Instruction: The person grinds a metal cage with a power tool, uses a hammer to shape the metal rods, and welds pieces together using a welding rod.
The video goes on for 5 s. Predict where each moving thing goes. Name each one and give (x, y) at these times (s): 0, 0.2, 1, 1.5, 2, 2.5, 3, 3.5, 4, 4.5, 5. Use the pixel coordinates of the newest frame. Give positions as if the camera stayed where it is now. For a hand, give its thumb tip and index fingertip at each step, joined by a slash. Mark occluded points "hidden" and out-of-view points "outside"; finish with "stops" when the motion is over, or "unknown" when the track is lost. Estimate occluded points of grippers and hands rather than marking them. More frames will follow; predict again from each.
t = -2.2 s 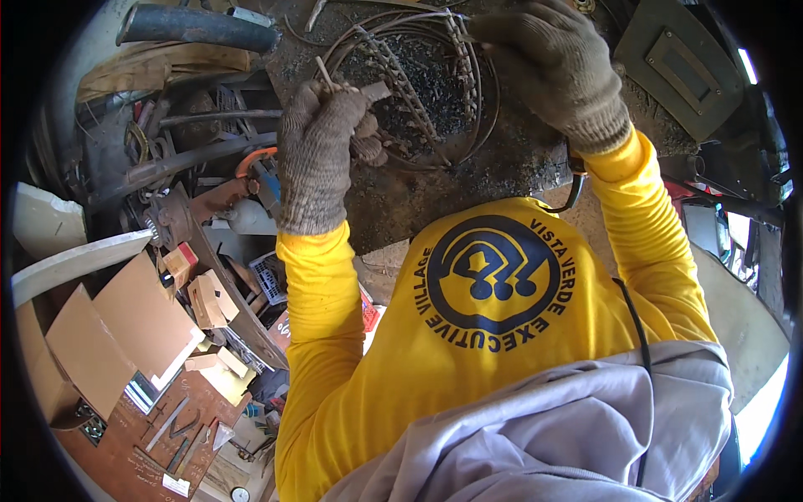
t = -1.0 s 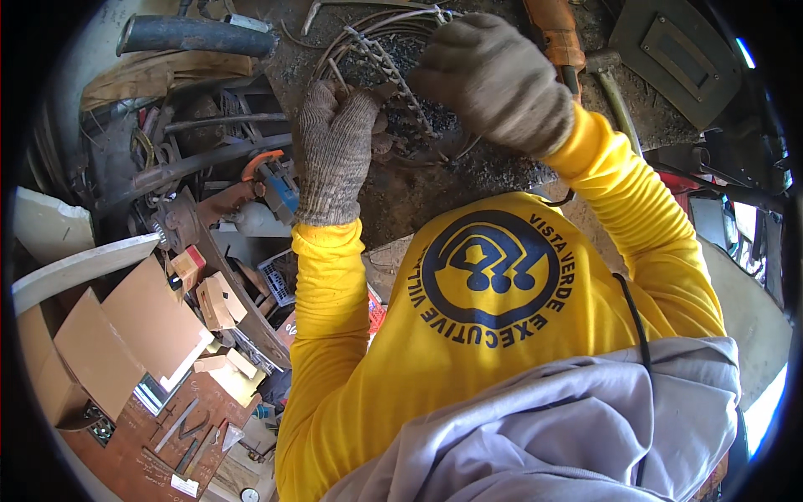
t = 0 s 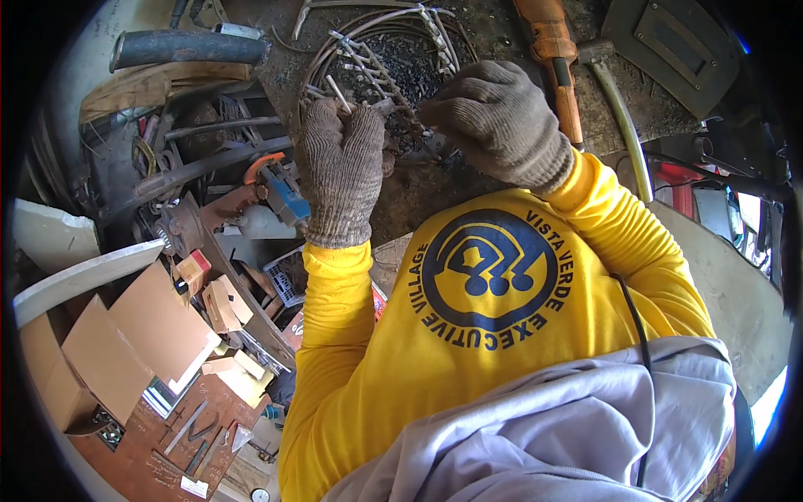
small metal try square: (348, 108) (346, 108) (370, 133) (366, 128) (359, 125) (358, 126) (357, 128) (357, 139) (375, 143) stops
white marking chalk: hidden hidden (464, 130) (431, 134) hidden hidden hidden (489, 98) (466, 137) (434, 133) (451, 136)
left hand: (370, 111)/(361, 118) (368, 113)/(361, 116) (388, 139)/(378, 135) (384, 128)/(375, 134) (380, 129)/(370, 133) (383, 128)/(373, 134) (381, 130)/(373, 135) (376, 141)/(364, 139) (392, 143)/(381, 146) stops
right hand: (449, 128)/(425, 111) (433, 119)/(402, 106) (490, 137)/(481, 121) (470, 152)/(446, 136) (445, 134)/(411, 118) (447, 134)/(411, 120) (446, 141)/(413, 126) (500, 114)/(488, 93) (490, 143)/(479, 126) (473, 155)/(450, 140) (451, 152)/(418, 136)

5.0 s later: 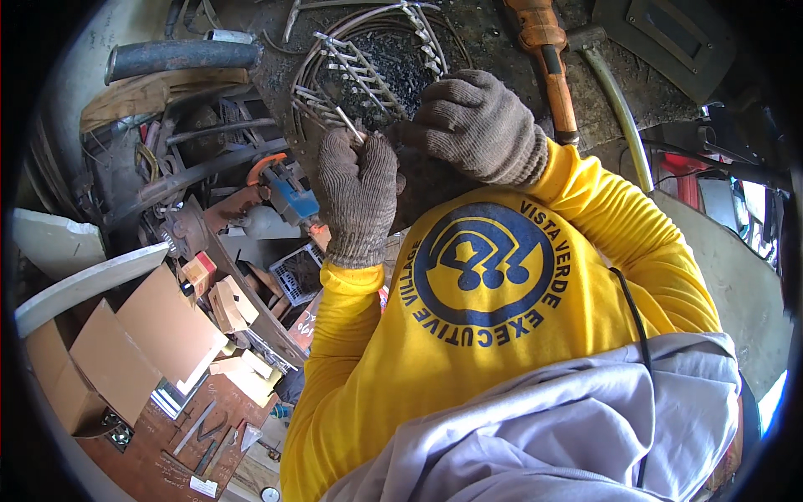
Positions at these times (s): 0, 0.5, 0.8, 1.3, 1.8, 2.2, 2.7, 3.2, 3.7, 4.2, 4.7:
small metal try square: (360, 137) (362, 142) (376, 165) (385, 138) (386, 130) (384, 130) (385, 130) (391, 128) (400, 142) stops
white marking chalk: (439, 130) (456, 133) (449, 174) (454, 143) (440, 138) (438, 140) (428, 132) (428, 131) (459, 139) (441, 142) (437, 137)
left hand: (384, 137)/(375, 142) (383, 141)/(371, 146) (393, 164)/(377, 167) (398, 142)/(383, 136) (402, 133)/(388, 133) (399, 133)/(385, 132) (400, 130)/(387, 130) (404, 128)/(390, 129) (414, 144)/(403, 143) stops
right hand: (441, 145)/(406, 131) (478, 143)/(462, 125) (468, 173)/(457, 162) (457, 156)/(458, 138) (447, 152)/(452, 132) (443, 151)/(448, 133) (435, 144)/(445, 127) (426, 147)/(436, 131) (464, 149)/(472, 134) (446, 154)/(453, 140) (443, 150)/(452, 138)

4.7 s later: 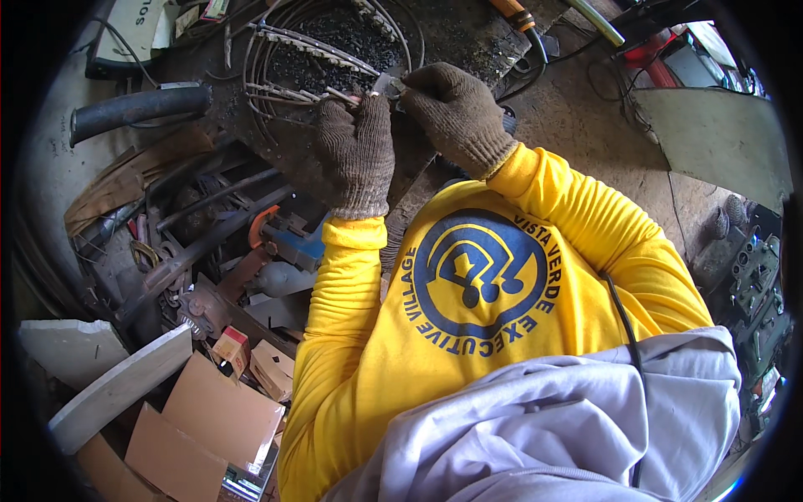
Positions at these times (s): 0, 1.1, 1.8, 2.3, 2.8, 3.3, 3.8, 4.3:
small metal try square: (364, 98) hidden (349, 141) (349, 141) hidden hidden hidden hidden
white marking chalk: (398, 85) (426, 118) (409, 139) (406, 140) (404, 142) (401, 143) (253, 94) (259, 42)
left hand: (379, 96)/(365, 104) (394, 154)/(367, 135) (398, 153)/(399, 135) (419, 154)/(432, 150) (375, 162)/(368, 148) (417, 151)/(407, 127) (250, 103)/(251, 99) (252, 42)/(245, 44)
right hand: (408, 93)/(414, 82) (447, 132)/(427, 74) (447, 154)/(422, 114) (440, 147)/(428, 135) (425, 128)/(411, 107) (405, 165)/(373, 132) (403, 124)/(382, 90) (402, 131)/(381, 111)

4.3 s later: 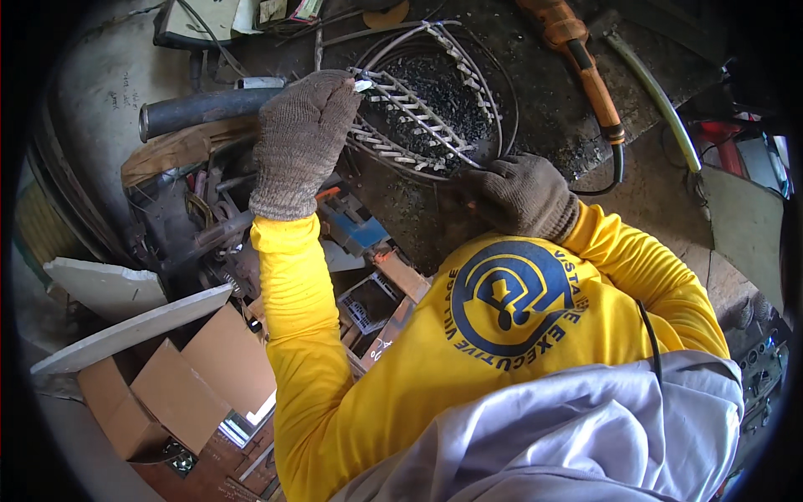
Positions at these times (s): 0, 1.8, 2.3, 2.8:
white marking chalk: (363, 85) (389, 91) (379, 104) (405, 104)
left hand: (356, 87)/(346, 79) (382, 102)/(374, 89) (377, 112)/(366, 95) (393, 118)/(385, 100)

